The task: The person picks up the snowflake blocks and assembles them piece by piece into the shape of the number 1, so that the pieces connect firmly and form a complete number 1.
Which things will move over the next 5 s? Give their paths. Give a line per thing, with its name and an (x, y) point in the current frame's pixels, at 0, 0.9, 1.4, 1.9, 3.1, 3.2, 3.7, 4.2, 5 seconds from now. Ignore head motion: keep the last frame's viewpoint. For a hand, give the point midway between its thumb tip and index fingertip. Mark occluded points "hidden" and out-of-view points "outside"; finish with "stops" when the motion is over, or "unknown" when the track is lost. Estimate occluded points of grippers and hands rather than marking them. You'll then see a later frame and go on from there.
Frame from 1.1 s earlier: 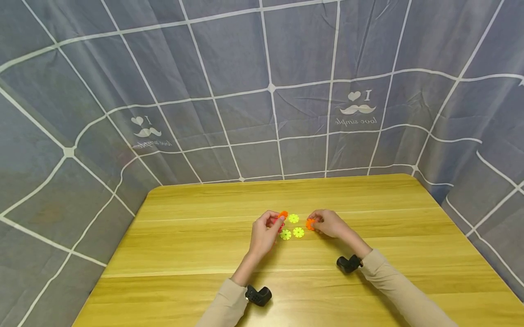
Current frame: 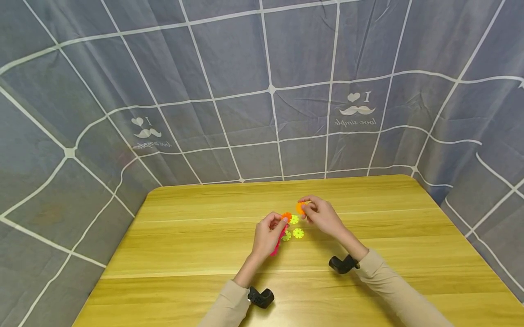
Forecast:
pink and orange snowflake block chain: (282, 233) (283, 223) (282, 223) (282, 223) (278, 231) (278, 231) (276, 236) (271, 223) (273, 224)
orange snowflake block: (302, 208) (294, 209) (294, 210) (293, 210) (289, 215) (287, 215) (282, 213) (280, 215) (282, 217)
right hand: (297, 205) (289, 206) (290, 207) (289, 208) (294, 213) (295, 216) (295, 229) (294, 234) (297, 233)

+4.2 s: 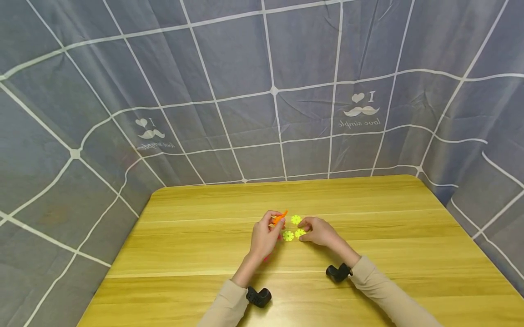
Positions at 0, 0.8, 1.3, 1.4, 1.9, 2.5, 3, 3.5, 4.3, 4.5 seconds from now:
yellow snowflake block: (300, 233) (303, 234) (304, 226) (306, 221) (303, 215) (298, 212) (296, 212) (291, 208) (288, 210) (288, 212)
right hand: (296, 234) (300, 233) (301, 225) (300, 222) (300, 213) (296, 208) (293, 208) (289, 204) (287, 208) (288, 210)

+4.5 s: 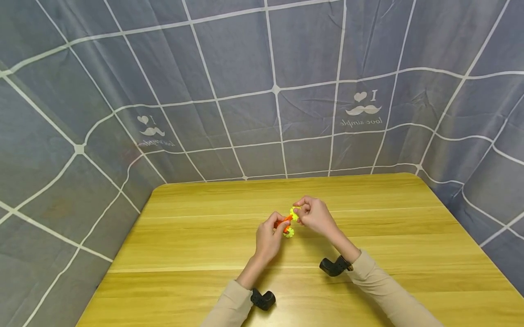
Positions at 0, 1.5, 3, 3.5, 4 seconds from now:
pink and orange snowflake block chain: (282, 226) (272, 224) (267, 225) (270, 224) (273, 224)
orange snowflake block: (287, 219) (281, 216) (272, 220) stops
yellow snowflake block: (293, 213) (288, 211) (279, 216) (280, 217) (284, 217)
yellow snowflake block: (290, 233) (290, 233) (288, 233) (292, 226) (294, 215)
right hand: (291, 210) (291, 208) (288, 235) (291, 229) (290, 214)

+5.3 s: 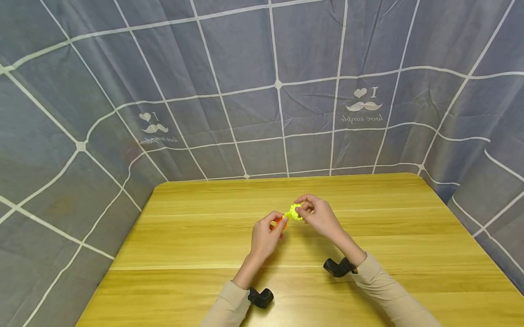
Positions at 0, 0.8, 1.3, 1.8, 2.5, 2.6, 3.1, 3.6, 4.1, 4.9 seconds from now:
right hand: (292, 207) (292, 207) (293, 208) (295, 208) (301, 205) (304, 205) (306, 209) (301, 211) (299, 215) (297, 215)

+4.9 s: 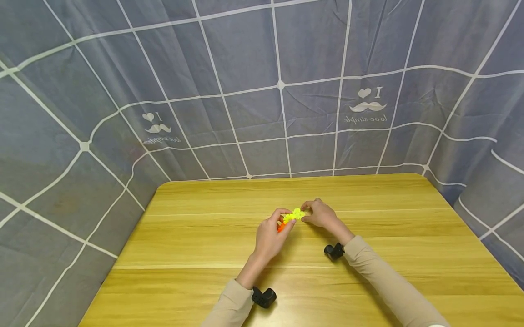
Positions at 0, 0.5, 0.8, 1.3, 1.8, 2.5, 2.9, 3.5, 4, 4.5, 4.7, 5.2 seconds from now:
pink and orange snowflake block chain: (280, 228) (278, 228) (278, 229) (276, 229) (276, 228) (276, 228) (276, 228) (278, 229) (276, 253) (285, 251) (285, 250) (286, 239)
orange snowflake block: (282, 225) (280, 225) (280, 226) (278, 225) (278, 225) (278, 225) (278, 225) (280, 226) (286, 225) (293, 224) (293, 223) (295, 215)
yellow snowflake block: (287, 218) (285, 217) (285, 218) (282, 217) (282, 217) (282, 218) (283, 219) (285, 220) (286, 216) (296, 215) (296, 214) (299, 208)
yellow snowflake block: (296, 213) (293, 212) (292, 211) (290, 210) (289, 209) (288, 211) (289, 212) (291, 213) (291, 210) (299, 207) (299, 206) (302, 201)
yellow snowflake block: (302, 214) (301, 215) (301, 215) (298, 204) (297, 200) (295, 204) (294, 205) (294, 207) (296, 203) (302, 199) (302, 198) (305, 195)
left hand: (291, 217) (288, 216) (288, 215) (286, 214) (287, 214) (287, 214) (288, 215) (289, 217) (291, 213) (288, 215) (287, 219) (282, 236)
right hand: (299, 216) (302, 216) (302, 215) (297, 202) (296, 197) (295, 200) (294, 202) (293, 203) (294, 200) (298, 197) (299, 196) (303, 193)

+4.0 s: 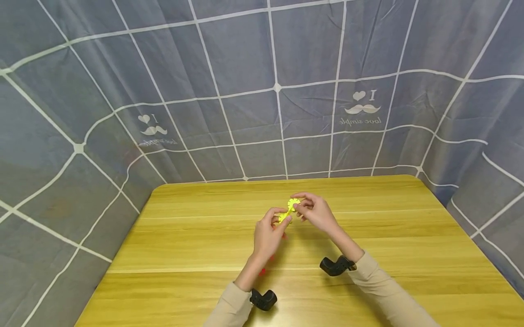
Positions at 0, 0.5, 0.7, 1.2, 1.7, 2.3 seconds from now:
pink and orange snowflake block chain: (273, 254) (282, 253) (282, 251) (283, 241) (291, 235) (292, 232)
orange snowflake block: (283, 227) (289, 225) (290, 224) (292, 216) (294, 211) (293, 210)
yellow snowflake block: (282, 218) (293, 216) (293, 215) (295, 209) (296, 204) (294, 203)
yellow snowflake block: (288, 212) (295, 208) (296, 208) (298, 203) (297, 198) (295, 197)
yellow snowflake block: (293, 204) (298, 201) (299, 200) (302, 196) (298, 192) (295, 192)
left hand: (288, 215) (285, 216) (284, 221) (279, 237) (284, 241) (285, 242)
right hand: (290, 202) (295, 198) (296, 198) (299, 195) (297, 189) (295, 189)

